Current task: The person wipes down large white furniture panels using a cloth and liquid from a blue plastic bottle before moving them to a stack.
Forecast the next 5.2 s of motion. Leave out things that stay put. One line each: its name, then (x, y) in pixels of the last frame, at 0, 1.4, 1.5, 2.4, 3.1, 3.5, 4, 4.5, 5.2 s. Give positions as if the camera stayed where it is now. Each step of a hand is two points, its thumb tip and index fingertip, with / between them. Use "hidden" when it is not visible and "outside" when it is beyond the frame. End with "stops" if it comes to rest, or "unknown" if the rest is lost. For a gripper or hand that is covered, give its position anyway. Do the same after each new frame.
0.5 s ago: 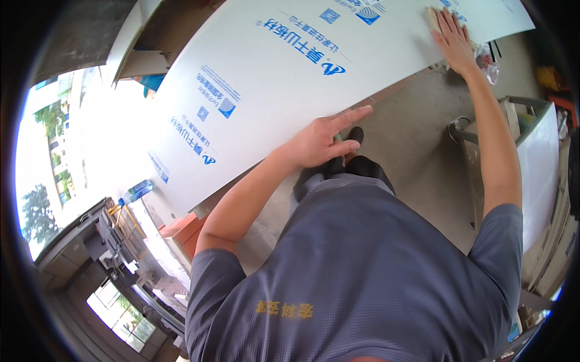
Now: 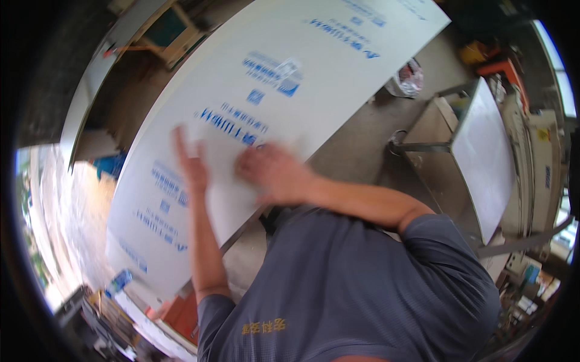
large white panel with blue printed logos: (222, 145) (222, 145) (222, 145) (222, 145) (222, 145) (222, 145) (222, 145) (222, 145) (307, 60)
small beige wiping cloth: (248, 167) (414, 28) (418, 22) outside outside outside outside (206, 103) (375, 51)
left hand: (206, 151)/(187, 134) outside outside outside outside outside (326, 108)/(303, 94) (277, 188)/(283, 184) (253, 186)/(250, 177)
right hand: (269, 181)/(254, 153) (413, 35)/(419, 21) (418, 32)/(422, 18) outside outside outside (297, 6)/outside (219, 119)/(199, 103) (381, 64)/(372, 47)

